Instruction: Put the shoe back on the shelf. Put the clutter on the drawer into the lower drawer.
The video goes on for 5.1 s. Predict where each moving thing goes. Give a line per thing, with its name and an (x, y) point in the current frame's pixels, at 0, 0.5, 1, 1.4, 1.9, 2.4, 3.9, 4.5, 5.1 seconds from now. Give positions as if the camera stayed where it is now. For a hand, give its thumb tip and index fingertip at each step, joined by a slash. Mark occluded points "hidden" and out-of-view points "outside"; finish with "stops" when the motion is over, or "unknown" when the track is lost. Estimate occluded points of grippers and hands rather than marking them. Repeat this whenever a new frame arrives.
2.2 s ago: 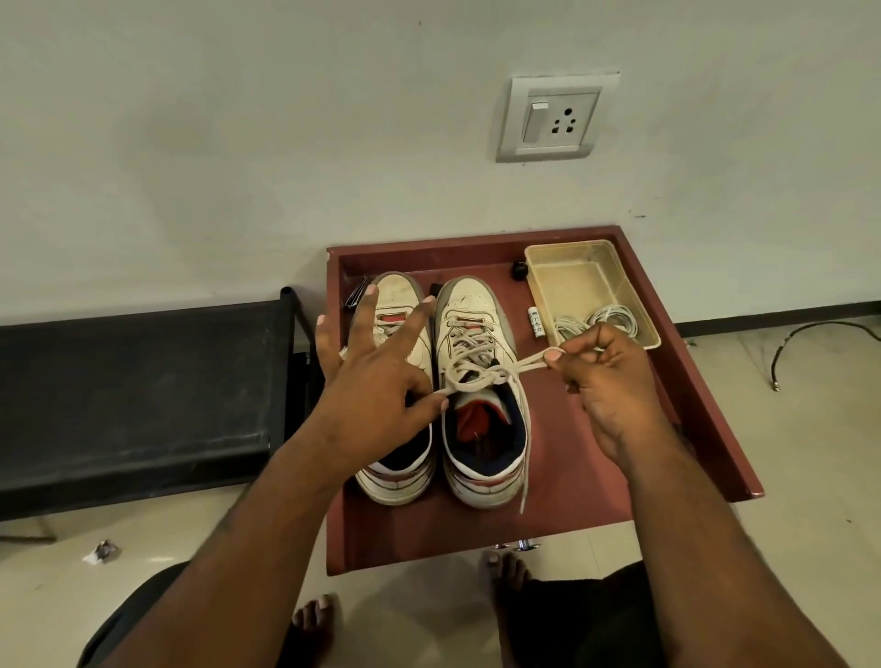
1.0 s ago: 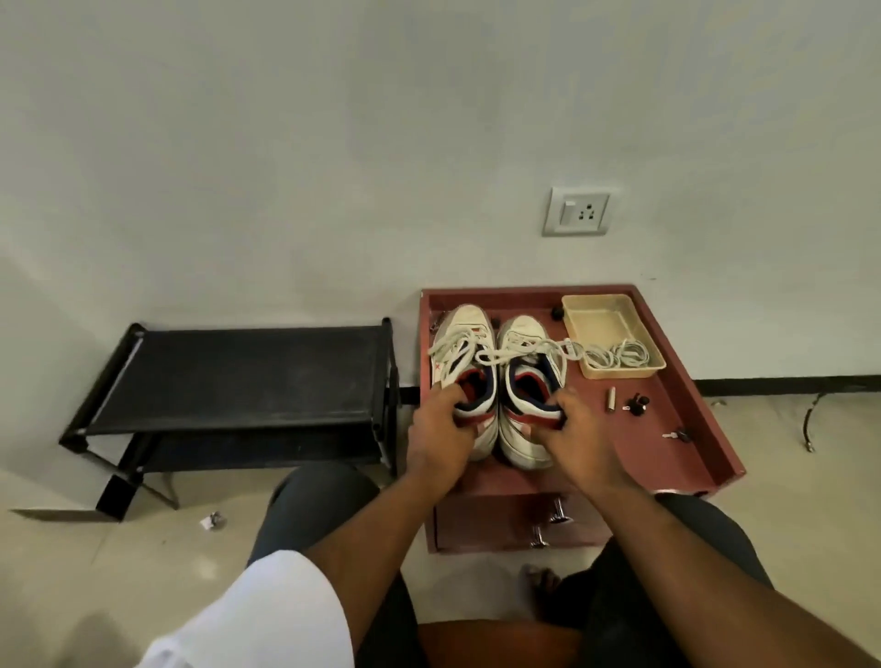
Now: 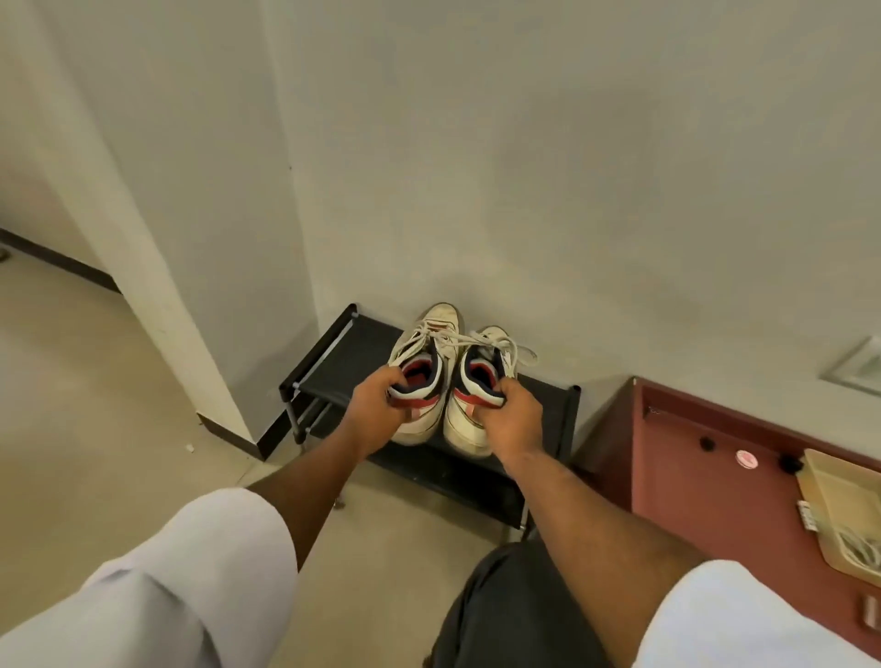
white sneaker: (424, 369) (419, 386) (412, 369) stops
white sneaker: (479, 386) (468, 402) (458, 398) stops
white shoelace: (487, 343) (463, 373) stops
silver battery: (871, 610) (871, 610) (871, 610) (871, 610) (871, 610) (871, 610) (879, 604) outside outside
left hand: (419, 415)/(416, 393) (415, 430)/(413, 405) (674, 554)/(670, 530) (690, 664)/(682, 591) (676, 662)/(666, 595) (679, 663)/(664, 585) outside/(849, 602) outside outside
right hand: (468, 404)/(480, 387) (446, 442)/(454, 428) (722, 639)/(716, 647) outside outside outside outside outside outside

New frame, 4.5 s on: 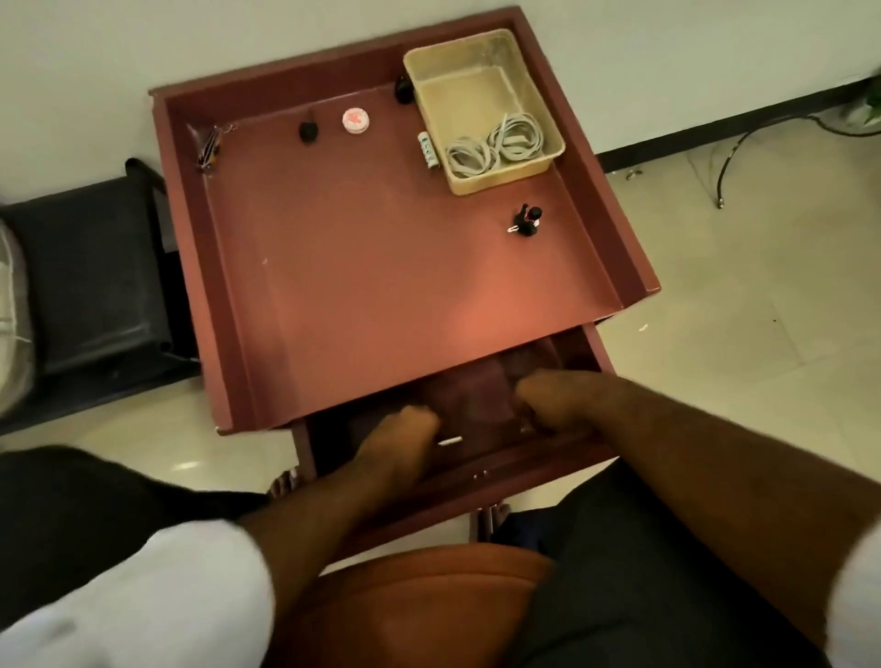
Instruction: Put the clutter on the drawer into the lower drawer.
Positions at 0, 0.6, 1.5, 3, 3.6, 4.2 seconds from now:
silver battery: (449, 441) (439, 448) (426, 458) stops
bunch of black keys: (526, 220) (526, 220) (518, 228) (464, 415) stops
small white stick: (428, 150) (428, 150) (419, 173) (347, 434) (347, 434) hidden
round pink and white tin: (355, 120) (355, 120) (355, 120) (355, 120) (359, 168) (455, 424)
left hand: (445, 445)/(435, 439) (444, 429)/(446, 427) (432, 199)/(422, 181) (297, 202)/(307, 189) (302, 176)/(302, 169) (399, 423)/(406, 404)
right hand: (532, 421)/(530, 429) (490, 409)/(486, 409) (507, 239)/(504, 203) (413, 261)/(396, 258) (359, 162)/(362, 169) (454, 427)/(438, 409)

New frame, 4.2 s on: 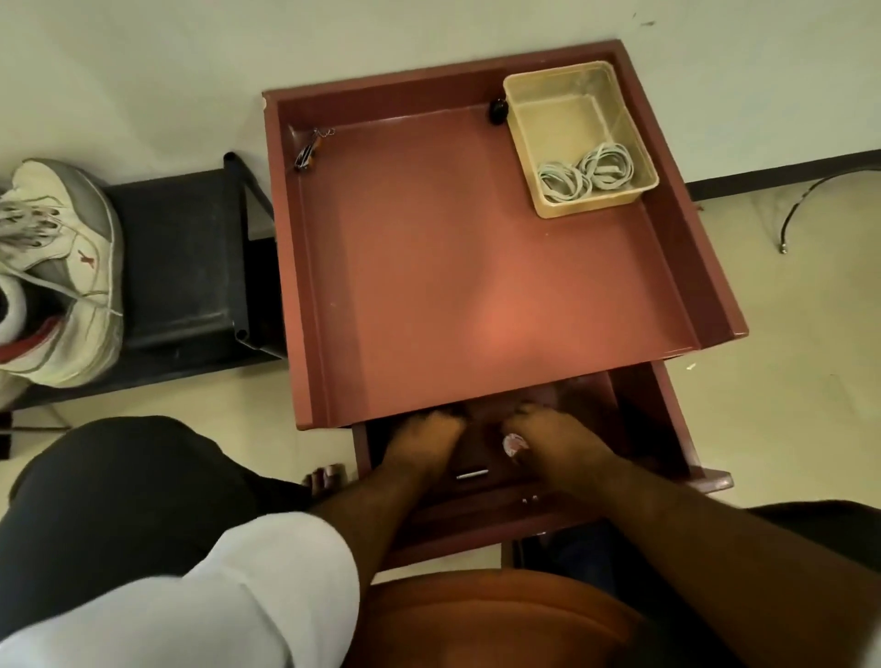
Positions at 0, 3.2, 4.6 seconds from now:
round pink and white tin: (513, 445) (497, 428) hidden
left hand: (455, 437)/(461, 418) (504, 428)/(508, 410) (388, 338)/(394, 311)
right hand: (513, 447)/(497, 428) (575, 423)/(556, 395) (436, 327)/(432, 307)

